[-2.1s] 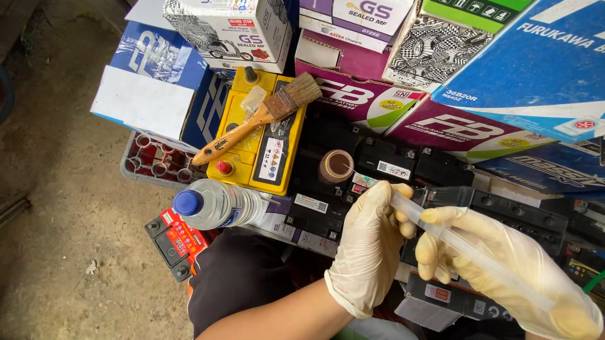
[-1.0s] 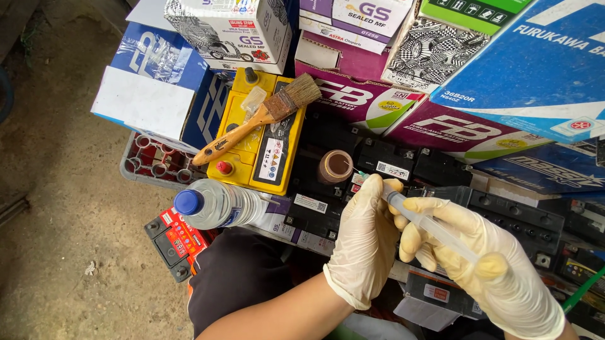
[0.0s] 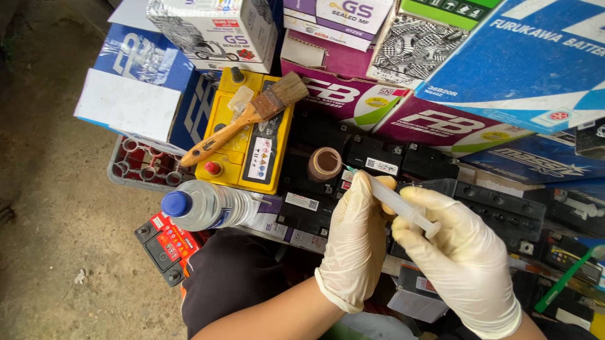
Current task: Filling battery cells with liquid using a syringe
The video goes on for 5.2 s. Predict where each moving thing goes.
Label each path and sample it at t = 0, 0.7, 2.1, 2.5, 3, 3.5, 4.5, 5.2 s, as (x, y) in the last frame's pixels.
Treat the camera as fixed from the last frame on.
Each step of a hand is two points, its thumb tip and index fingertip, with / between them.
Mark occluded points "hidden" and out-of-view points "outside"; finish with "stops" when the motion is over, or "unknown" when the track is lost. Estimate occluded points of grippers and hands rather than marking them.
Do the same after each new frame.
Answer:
clear plastic syringe with green needle hub: (395, 202) (594, 204) (551, 167) (537, 165) (536, 176) (530, 177) (520, 177) (523, 172)
left hand: (355, 176)/(393, 183) (487, 268)/(437, 295) (514, 196)/(528, 164) (507, 193)/(510, 182) (498, 196)/(510, 184) (495, 198)/(501, 188) (489, 198)/(491, 187) (502, 202)/(515, 175)
right hand: (401, 235)/(409, 195) outside (572, 158)/(578, 132) (577, 160)/(549, 133) (572, 165)/(547, 154) (571, 164)/(539, 154) (560, 163)/(539, 162) (554, 162)/(535, 153)

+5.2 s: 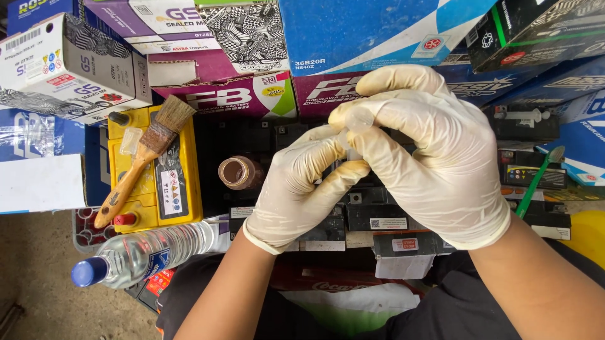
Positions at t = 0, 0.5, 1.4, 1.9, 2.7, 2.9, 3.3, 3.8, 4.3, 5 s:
clear plastic syringe with green needle hub: (355, 135) (358, 131) (362, 138) (368, 138) (426, 197) (372, 225) (307, 225) (293, 213) (283, 203) (299, 210)
left hand: (360, 169)/(365, 136) (366, 164)/(371, 132) (350, 159)/(360, 154) (322, 146)/(343, 129) (360, 255)/(402, 219) (316, 229)/(367, 178) (258, 202)/(289, 202) (257, 189)/(288, 190) (259, 183)/(283, 184) (256, 193)/(295, 191)
right hand: (355, 123)/(347, 116) (364, 111)/(352, 100) (368, 102)/(357, 104) (376, 105)/(367, 106) (506, 213)/(465, 170) (392, 249)/(395, 207) (340, 266)/(327, 193) (318, 236)/(285, 202) (307, 226)/(280, 204) (312, 235)/(306, 199)

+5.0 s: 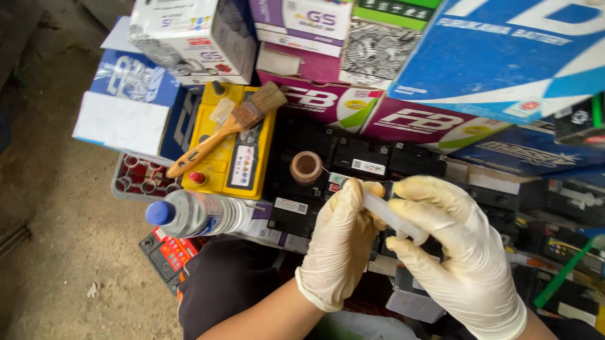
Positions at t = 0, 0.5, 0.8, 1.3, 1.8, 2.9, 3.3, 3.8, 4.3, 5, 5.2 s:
clear plastic syringe with green needle hub: (386, 212) (600, 195) (566, 192) (537, 182) (507, 178) (502, 162) (495, 161) (503, 160) (503, 165) (510, 173) (511, 173)
left hand: (350, 185)/(383, 194) (393, 217)/(399, 249) (399, 150)/(397, 189) (490, 185)/(503, 167) (470, 200)/(475, 183) (485, 193)/(490, 175) (470, 193)/(477, 167) (478, 194)/(485, 169) (488, 184)/(463, 195) (449, 176)/(464, 166) (453, 177)/(464, 170)
right hand: (390, 238)/(396, 203) outside (573, 190)/outside (520, 176)/(558, 145) (542, 179)/(532, 152) (547, 142)/(509, 125) (543, 137)/(520, 119) (560, 128)/(520, 123) (538, 137)/(506, 128) (546, 143)/(507, 134) (547, 143)/(510, 135)

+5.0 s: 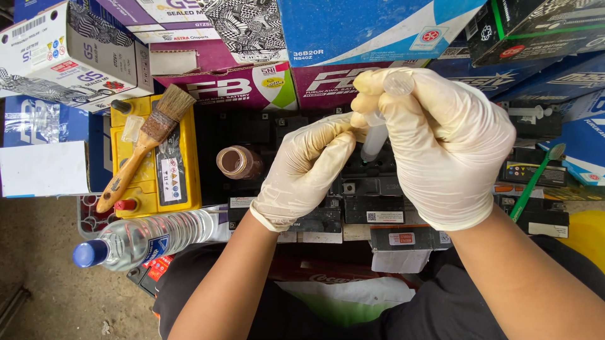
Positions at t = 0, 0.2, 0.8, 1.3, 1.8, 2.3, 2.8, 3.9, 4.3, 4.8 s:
clear plastic syringe with green needle hub: (378, 127) (379, 128) (381, 128) (381, 128) (381, 127) (392, 123) (435, 117) (306, 156) (285, 163) (280, 162)
left hand: (347, 141)/(364, 125) (351, 141)/(367, 128) (351, 141)/(368, 132) (351, 140)/(368, 140) (351, 138)/(355, 155) (351, 136)/(376, 116) (273, 154)/(307, 135) (251, 159)/(287, 145) (246, 153)/(280, 152) (246, 154)/(279, 154)
right hand: (392, 88)/(372, 84) (393, 88)/(374, 85) (395, 88)/(377, 84) (398, 88)/(377, 84) (397, 87)/(376, 86) (421, 74)/(390, 72) (508, 60)/(443, 72) (350, 162)/(339, 120) (300, 164)/(288, 143) (296, 152)/(286, 152)

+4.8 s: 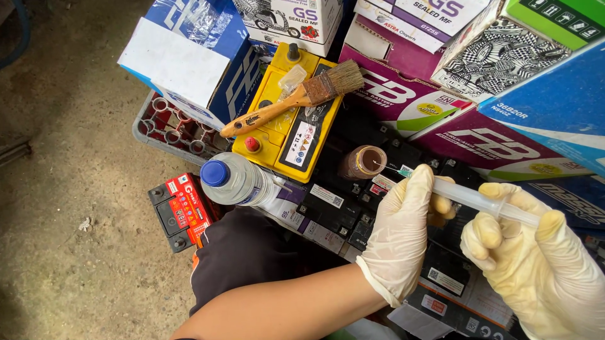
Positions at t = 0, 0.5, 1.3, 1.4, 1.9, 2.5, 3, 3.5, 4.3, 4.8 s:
clear plastic syringe with green needle hub: (471, 198) (462, 197) (458, 196) (458, 196) (464, 193) (554, 234) outside outside outside outside
left hand: (422, 169)/(451, 186) (417, 167)/(446, 187) (418, 168)/(447, 188) (419, 167)/(448, 187) (422, 169)/(444, 199) (487, 208)/(528, 255) (493, 171)/(521, 214) (481, 151)/(502, 181) (591, 245)/(586, 242) (589, 245)/(585, 227)
right hand: (554, 213)/(481, 193) (538, 208)/(475, 192) (522, 213)/(476, 192) (522, 212)/(475, 193) (535, 204)/(484, 188) (552, 245)/(583, 222) outside outside outside outside

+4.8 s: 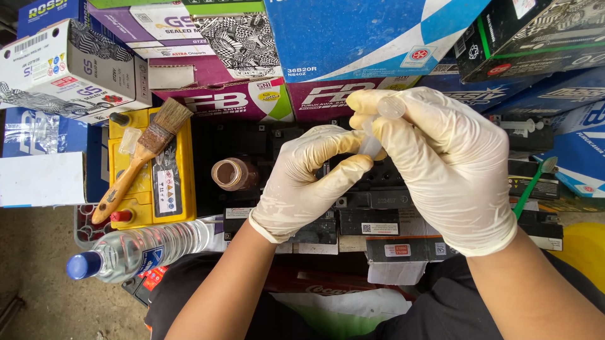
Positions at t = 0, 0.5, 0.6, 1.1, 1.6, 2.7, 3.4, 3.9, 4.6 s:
clear plastic syringe with green needle hub: (375, 134) (375, 134) (374, 137) (366, 145) (362, 148) (365, 127) (369, 125) (366, 127) (358, 127)
left hand: (364, 165)/(366, 148) (367, 167)/(363, 141) (366, 168)/(362, 144) (363, 174)/(359, 153) (362, 176)/(361, 154) (364, 163)/(371, 130) (366, 163)/(381, 140) (362, 165)/(372, 134) (362, 160)/(374, 131)
right hand: (382, 117)/(365, 102) (382, 109)/(360, 97) (382, 117)/(361, 102) (374, 142)/(372, 129) (364, 148)/(357, 137) (373, 97)/(354, 86) (379, 85)/(358, 84) (372, 92)/(357, 85) (360, 100)/(344, 96)

